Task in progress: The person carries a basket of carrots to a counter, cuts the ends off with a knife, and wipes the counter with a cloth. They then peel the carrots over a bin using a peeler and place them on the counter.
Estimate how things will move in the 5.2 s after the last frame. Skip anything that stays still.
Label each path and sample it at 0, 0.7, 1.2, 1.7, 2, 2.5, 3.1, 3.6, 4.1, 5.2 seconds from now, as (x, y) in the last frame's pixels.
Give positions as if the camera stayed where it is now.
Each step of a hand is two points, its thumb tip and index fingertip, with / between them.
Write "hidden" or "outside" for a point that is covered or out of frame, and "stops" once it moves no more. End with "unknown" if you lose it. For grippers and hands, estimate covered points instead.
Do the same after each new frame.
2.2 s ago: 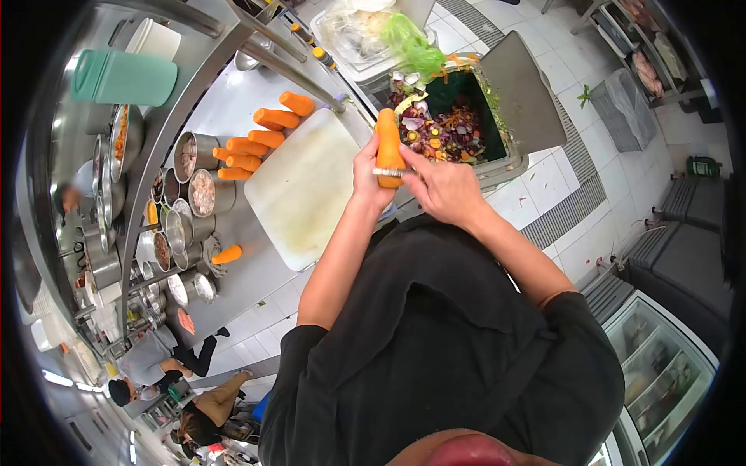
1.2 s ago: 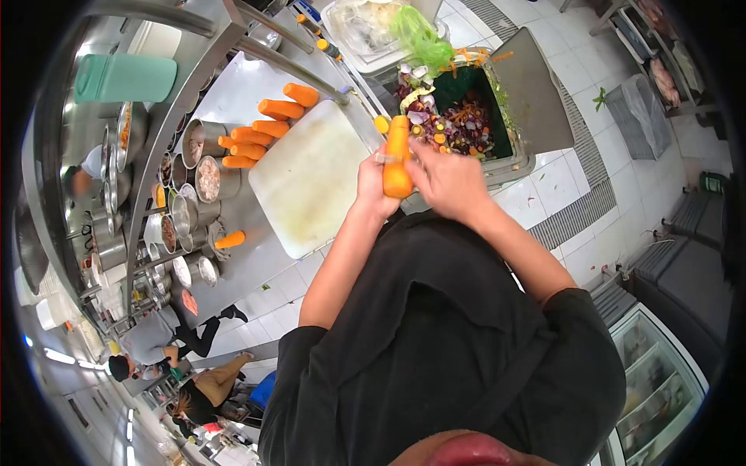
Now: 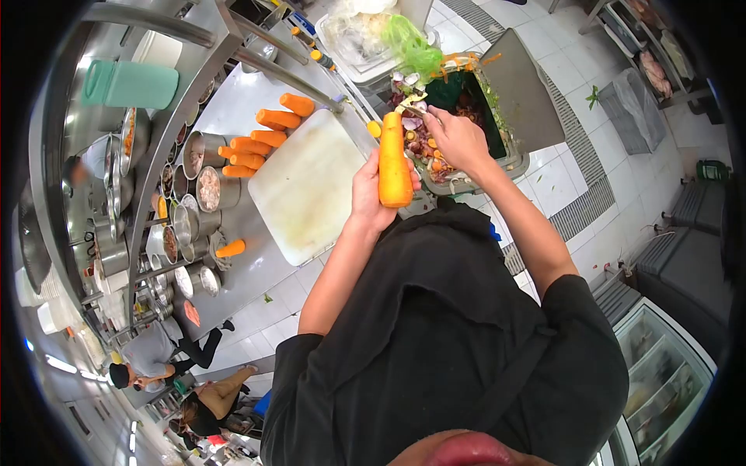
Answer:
large orange carrot: (394, 161) (385, 163) (392, 164) (406, 168) (414, 172) (394, 153) (403, 164) (403, 167) (394, 161) (390, 155)
metal vegetable peeler: (417, 112) (391, 190) (395, 154) (422, 118) (418, 125) (412, 149) (408, 147) (416, 119) (415, 118) (393, 179)
left hand: (372, 146)/(401, 145) (364, 149)/(387, 143) (370, 148)/(395, 147) (393, 155)/(414, 149) (402, 148)/(412, 136) (377, 137)/(398, 132) (376, 145)/(392, 135) (387, 148)/(403, 141) (377, 143)/(393, 134) (372, 137)/(395, 134)
right hand: (423, 117)/(432, 110) (404, 194)/(403, 162) (403, 160)/(409, 136) (430, 122)/(436, 112) (425, 136)/(436, 117) (427, 154)/(427, 133) (420, 150)/(429, 134) (424, 126)/(432, 115) (425, 123)/(434, 111) (404, 180)/(407, 149)

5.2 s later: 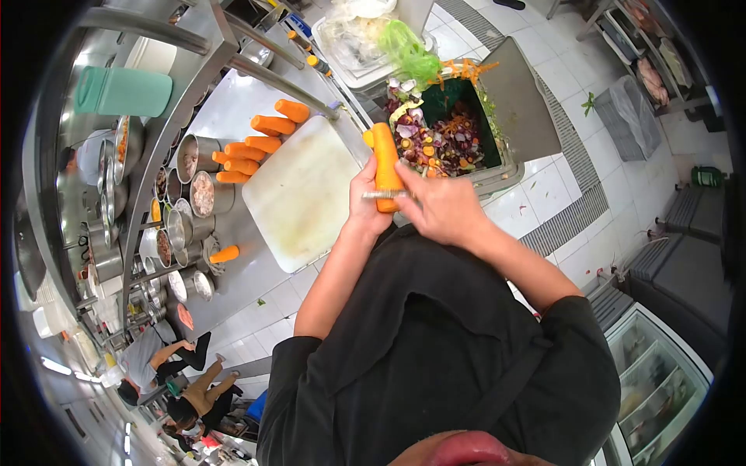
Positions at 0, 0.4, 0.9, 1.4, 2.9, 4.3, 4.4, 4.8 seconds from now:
large orange carrot: (386, 168) (381, 171) (393, 183) (393, 179) (397, 181) (392, 181) (381, 172) (383, 174)
metal vegetable peeler: (389, 193) (387, 201) (400, 159) (395, 169) (410, 133) (420, 120) (390, 159) (382, 199)
left hand: (368, 149)/(391, 146) (360, 155)/(383, 150) (373, 162)/(387, 154) (379, 161)/(403, 167) (382, 161)/(406, 172) (378, 163)/(404, 168) (367, 160)/(391, 158) (370, 156)/(394, 153)
right hand: (400, 196)/(403, 163) (398, 199)/(401, 165) (407, 163)/(418, 141) (408, 171)/(414, 148) (414, 137)/(422, 122) (421, 126)/(429, 118) (404, 165)/(407, 144) (397, 199)/(392, 164)

